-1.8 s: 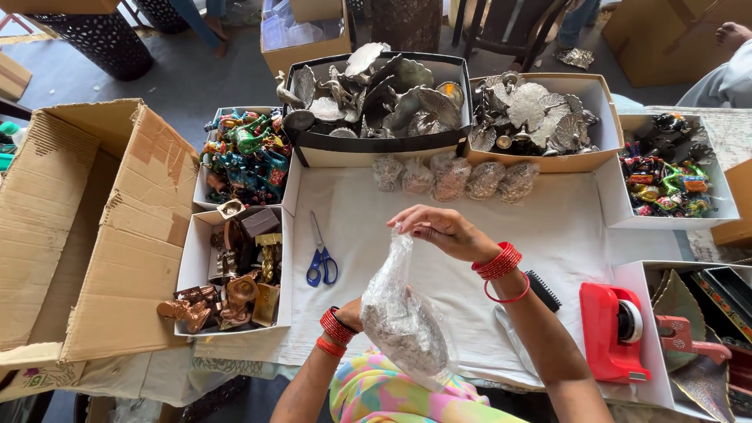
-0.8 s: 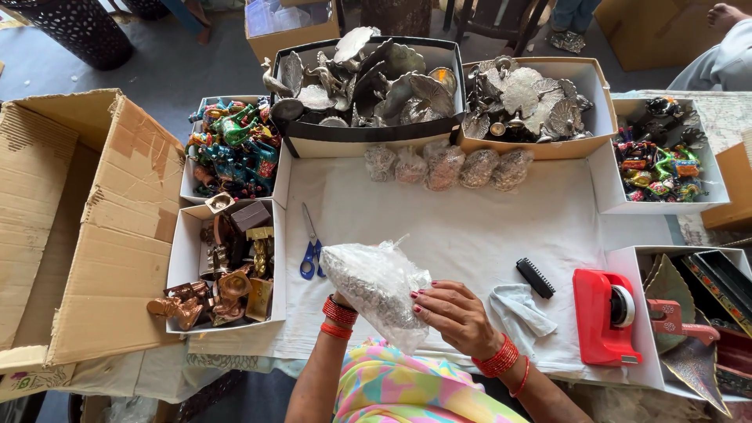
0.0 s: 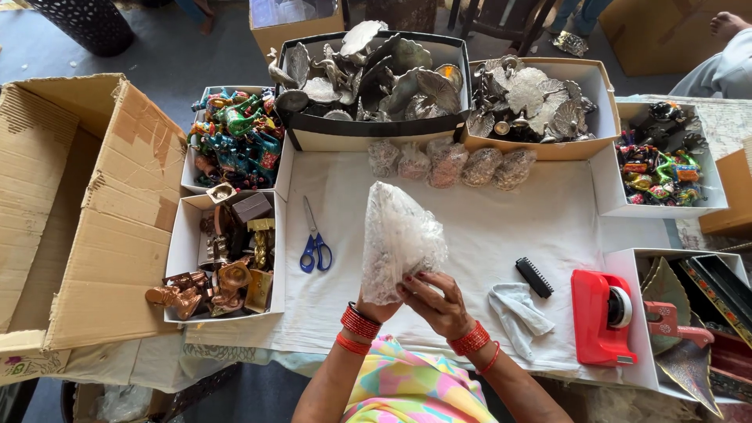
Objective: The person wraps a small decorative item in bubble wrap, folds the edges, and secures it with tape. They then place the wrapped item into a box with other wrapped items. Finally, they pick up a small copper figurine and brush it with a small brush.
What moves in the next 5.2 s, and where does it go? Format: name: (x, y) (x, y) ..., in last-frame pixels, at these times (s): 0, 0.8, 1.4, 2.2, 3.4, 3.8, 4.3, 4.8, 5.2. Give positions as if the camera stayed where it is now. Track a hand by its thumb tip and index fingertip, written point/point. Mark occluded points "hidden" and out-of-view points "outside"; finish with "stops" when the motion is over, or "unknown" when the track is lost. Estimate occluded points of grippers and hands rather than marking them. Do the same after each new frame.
bubble-wrapped silver ornament: (399, 241) (409, 219) (406, 219) (409, 218) (398, 204) (409, 209) (408, 211) (398, 216) (381, 211)
left hand: (384, 259)/(404, 242) (408, 268)/(407, 234) (412, 262)/(396, 226) (411, 256)/(411, 236) (395, 239)/(405, 223) (408, 250)/(405, 221) (413, 255)/(398, 229) (409, 256)/(380, 227) (392, 251)/(368, 218)
right hand: (407, 296)/(399, 290) (423, 289)/(411, 277) (455, 231)/(459, 227) (426, 252)/(426, 246) (433, 261)/(419, 230) (430, 260)/(419, 239) (437, 251)/(443, 234) (436, 251)/(432, 252) (455, 253)/(447, 254)

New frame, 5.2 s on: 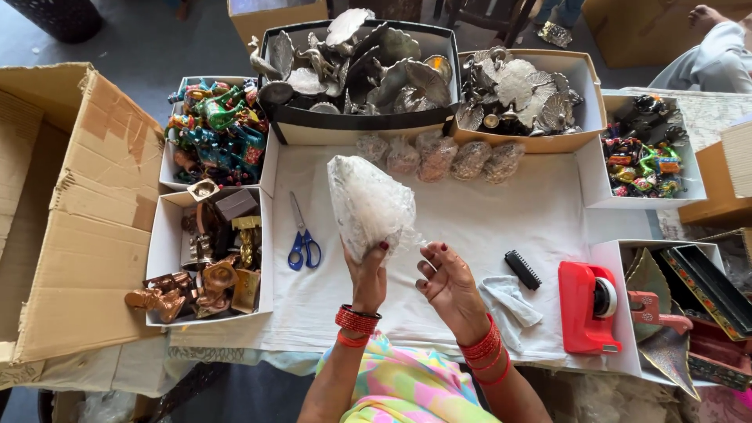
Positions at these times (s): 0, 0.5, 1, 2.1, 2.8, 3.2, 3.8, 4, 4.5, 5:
bubble-wrapped silver ornament: (370, 207) (388, 214) (390, 213) (389, 217) (387, 217) (392, 217) (397, 217) (397, 217) (402, 221) (389, 225)
left hand: (382, 247)/(356, 214) (395, 253)/(371, 229) (396, 256)/(373, 226) (400, 256)/(369, 231) (401, 256)/(368, 228) (404, 256)/(373, 237) (404, 259)/(378, 233) (405, 259)/(377, 232) (412, 261)/(381, 236) (401, 265)/(366, 234)
right hand: (445, 248)/(438, 249) (470, 256)/(472, 258) (475, 266)/(474, 268) (445, 257)/(436, 255) (448, 260)/(441, 258) (439, 263)/(439, 265) (431, 257)/(431, 256) (429, 257)/(429, 257) (423, 252)/(426, 249) (414, 253)/(417, 242)

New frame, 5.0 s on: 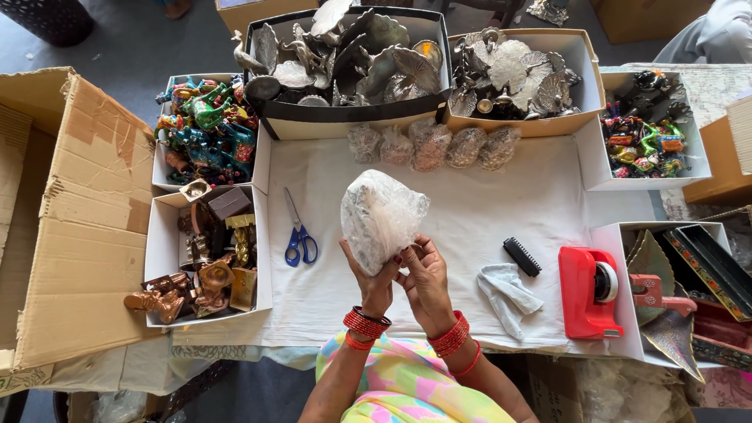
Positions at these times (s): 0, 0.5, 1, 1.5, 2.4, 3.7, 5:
bubble-wrapped silver ornament: (381, 220) (401, 233) (388, 204) (383, 209) (392, 224) (398, 211) (417, 210)
left hand: (394, 260)/(359, 230) (400, 278)/(377, 230) (388, 245)/(386, 216) (393, 246)/(371, 222) (393, 268)/(390, 237) (382, 252)/(400, 226) (420, 255)/(418, 225)
right hand: (407, 248)/(410, 236) (422, 249)/(407, 229) (426, 237)/(409, 228) (408, 273)/(415, 251) (617, 319)/(619, 319) (453, 260)/(453, 252) (433, 280)/(429, 255)

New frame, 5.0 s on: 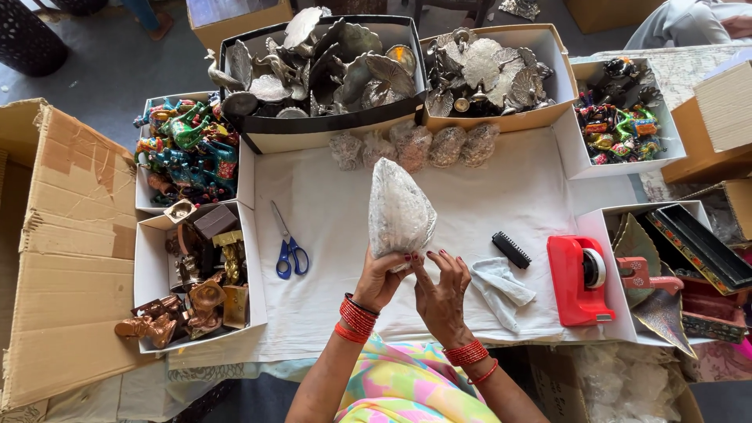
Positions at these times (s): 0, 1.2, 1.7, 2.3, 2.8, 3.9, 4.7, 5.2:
bubble-wrapped silver ornament: (398, 211) (399, 223) (379, 223) (371, 218) (377, 218) (407, 208) stops
left hand: (405, 256)/(401, 226) (399, 268)/(400, 236) (380, 269)/(380, 236) (371, 264)/(372, 233) (378, 266)/(377, 231) (407, 256)/(406, 220) (410, 255)/(403, 216) (410, 254)/(397, 220)
right hand: (420, 279)/(413, 255) (620, 305)/(632, 313) (609, 310)/(606, 305) (624, 324)/(615, 320) (611, 335)/(608, 334) (488, 294)/(488, 291) (431, 252)/(429, 245) (416, 248)/(422, 242)

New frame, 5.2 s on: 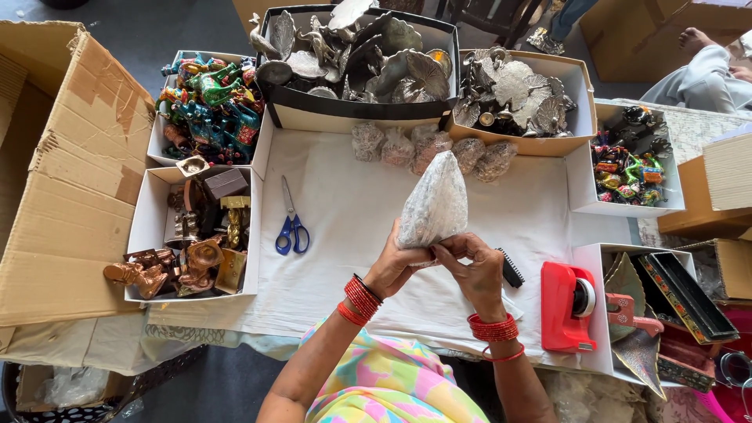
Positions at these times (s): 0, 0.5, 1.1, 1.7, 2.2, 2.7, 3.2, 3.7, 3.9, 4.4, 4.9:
bubble-wrapped silver ornament: (434, 204) (434, 210) (442, 227) (405, 206) (427, 227) (411, 214) (338, 189) (295, 175) (295, 160) (301, 143) (301, 141)
left hand: (429, 253)/(420, 218) (431, 259)/(417, 221) (437, 272)/(421, 226) (414, 249)/(393, 218) (424, 275)/(393, 233) (402, 258)/(361, 208) (336, 226)/(320, 188) (301, 194)/(281, 174) (302, 178)/(283, 163) (305, 165)/(279, 153) (302, 169)/(267, 145)
right hand: (437, 248)/(444, 243) (437, 248)/(468, 235) (436, 262)/(478, 208) (461, 240)/(459, 219) (413, 258)/(431, 230) (406, 249)/(414, 220) (353, 219)/(345, 186) (323, 185)/(302, 156) (324, 167)/(306, 139) (319, 155)/(319, 126) (321, 157)/(326, 126)

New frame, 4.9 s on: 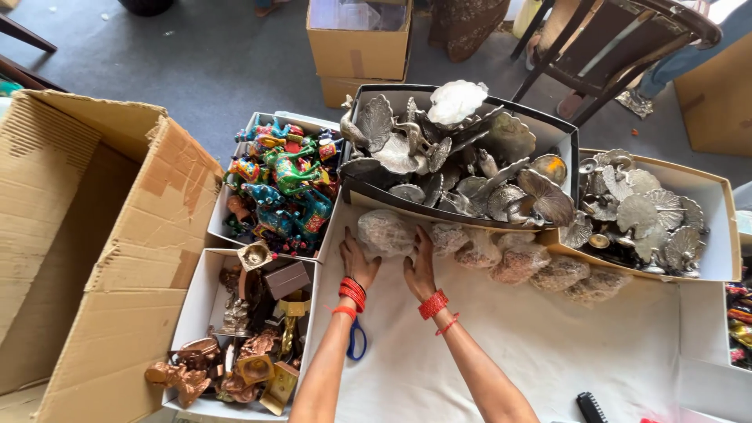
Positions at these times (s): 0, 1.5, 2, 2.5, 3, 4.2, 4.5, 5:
bubble-wrapped silver ornament: (385, 233) (386, 229) (385, 229) (384, 231) (383, 256) (475, 401) (480, 401) (486, 409)
left hand: (379, 259)/(345, 227) (408, 264)/(354, 239) (408, 274)/(421, 249) (352, 232)/(345, 220) (365, 261)/(356, 237) (454, 393)/(465, 385) (458, 396)/(476, 387) (451, 379)/(481, 383)
right hand: (407, 258)/(419, 226) (417, 278)/(425, 250) (416, 285)/(422, 265) (420, 242)/(417, 235) (418, 265)/(416, 263) outside (520, 412)/(559, 381) outside

